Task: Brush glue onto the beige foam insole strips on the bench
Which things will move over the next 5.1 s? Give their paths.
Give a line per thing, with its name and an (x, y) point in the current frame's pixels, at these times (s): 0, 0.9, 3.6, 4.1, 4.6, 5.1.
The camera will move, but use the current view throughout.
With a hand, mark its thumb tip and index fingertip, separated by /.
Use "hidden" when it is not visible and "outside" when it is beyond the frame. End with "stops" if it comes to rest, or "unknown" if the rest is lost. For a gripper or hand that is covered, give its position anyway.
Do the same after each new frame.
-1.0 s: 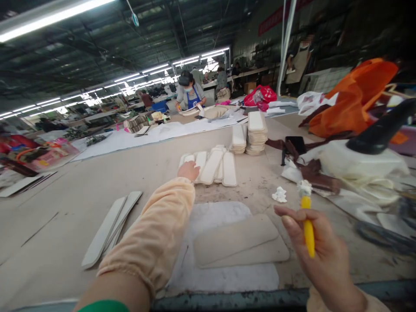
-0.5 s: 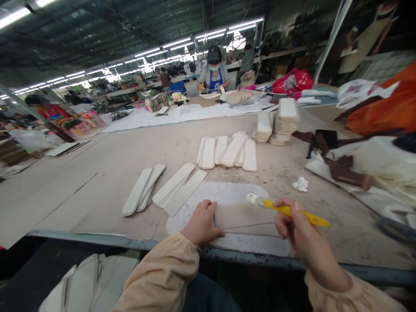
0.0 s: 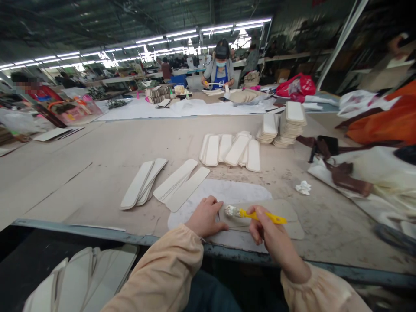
yellow-handled glue brush: (254, 216) (311, 210) (363, 214) (347, 212) (319, 204) hidden
white foam insole strip: (188, 189) (188, 189) hidden (191, 182) (259, 201) (285, 221)
right hand: (257, 207)/(248, 214) (308, 201)/(302, 208) (352, 204)/(340, 204) (336, 203)/(332, 203) (300, 207)/(310, 201) unknown

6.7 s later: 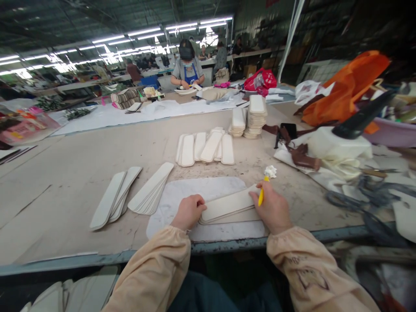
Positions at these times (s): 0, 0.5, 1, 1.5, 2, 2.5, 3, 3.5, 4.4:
yellow-handled glue brush: (264, 188) (262, 190) (236, 205) (267, 193) (282, 184) (297, 171) (294, 177) (295, 178) (293, 181)
beige insole base strip: (230, 211) (230, 211) (230, 211) (230, 207) (230, 203) (244, 217) (247, 221) (249, 224) (194, 149)
white foam insole strip: (229, 204) (230, 205) (230, 204) (229, 203) (230, 201) (243, 215) (245, 219) (248, 223) (193, 148)
left hand: (204, 207)/(204, 208) (204, 207)/(204, 205) (202, 206)/(203, 204) (202, 206)/(202, 201) (200, 209)/(201, 207) (231, 247)/(238, 238) (238, 247)/(247, 244) (236, 231)/(243, 239) (194, 143)/(193, 149)
right hand: (253, 193)/(257, 189) (255, 194)/(257, 189) (229, 214)/(232, 211) (256, 198)/(260, 194) (261, 186)/(273, 183) (273, 174)/(293, 171) (269, 177)/(288, 175) (275, 176)/(288, 176) (277, 181)/(282, 181)

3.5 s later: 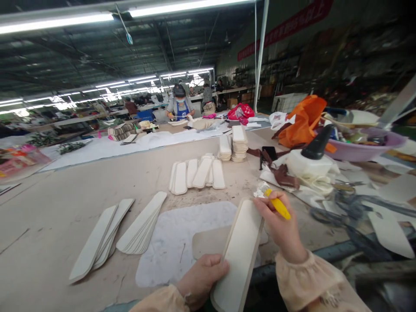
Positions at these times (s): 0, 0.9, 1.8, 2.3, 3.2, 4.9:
yellow-handled glue brush: (275, 201) (275, 204) (237, 232) (216, 239) (268, 225) hidden
beige insole base strip: (241, 254) (185, 179) (187, 175) stops
white foam insole strip: (240, 252) (185, 179) (187, 174) stops
left hand: (231, 263)/(240, 273) (187, 173)/(186, 178) (203, 264)/(197, 233) (203, 264)/(199, 236) (203, 263)/(198, 237) (188, 241)/(183, 231)
right hand: (258, 201)/(271, 200) (261, 205)/(267, 204) (234, 222)/(229, 231) (211, 231)/(210, 241) (258, 220)/(256, 226) unknown

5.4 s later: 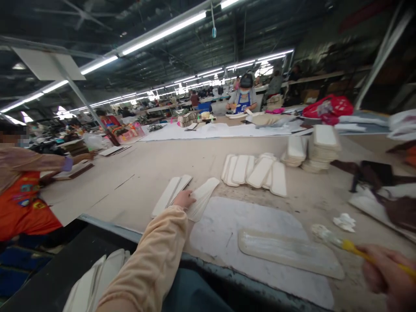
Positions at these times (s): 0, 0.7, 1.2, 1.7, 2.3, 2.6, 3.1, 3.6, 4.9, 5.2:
yellow-handled glue brush: hidden (386, 250) (384, 256) (349, 250) (350, 253) (353, 256) (346, 257) (291, 254) (303, 238) (299, 237)
beige insole base strip: (287, 251) (287, 251) (287, 251) (287, 251) (287, 251) (287, 251) (287, 251) (284, 249) (276, 239) (274, 242)
white foam insole strip: (201, 193) (269, 224) (299, 240) (284, 245) (283, 248) (281, 247) (279, 248) (279, 246) (274, 237) (273, 240)
left hand: (193, 200)/(192, 195) (257, 226)/(249, 230) (256, 234)/(254, 223) (244, 235)/(242, 227) (245, 238)/(242, 230) (244, 237)/(242, 230) (243, 236)/(241, 230) (243, 234)/(240, 229) (261, 211)/(260, 208) (261, 209)/(264, 211)

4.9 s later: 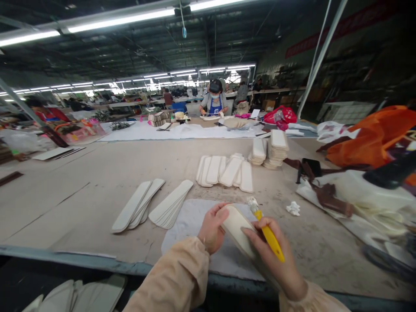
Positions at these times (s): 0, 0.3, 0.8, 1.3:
yellow-handled glue brush: (265, 229) (263, 228) (273, 234) (274, 235)
beige insole base strip: (244, 235) (243, 237) (230, 222) (230, 223)
white foam insole strip: (243, 232) (242, 235) (229, 220) (230, 222)
left hand: (231, 210)/(231, 207) (231, 207)/(234, 208) (201, 191)/(208, 189) (200, 190)/(208, 189)
right hand: (250, 231)/(259, 229) (247, 230)/(256, 227) (257, 235)/(268, 234) (255, 237)/(268, 234)

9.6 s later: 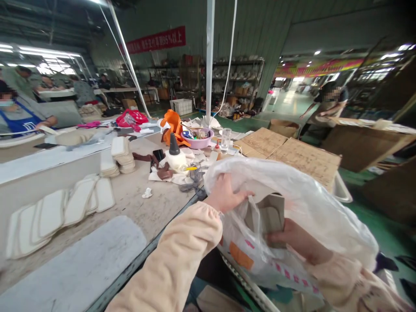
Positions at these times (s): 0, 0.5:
white plastic bag: (289, 225) (272, 236)
bunch of grey-beige insole strips: (268, 218) (282, 228)
left hand: (250, 192)/(233, 174) (226, 217)/(229, 217)
right hand: (267, 238)/(261, 232) (289, 231)/(279, 223)

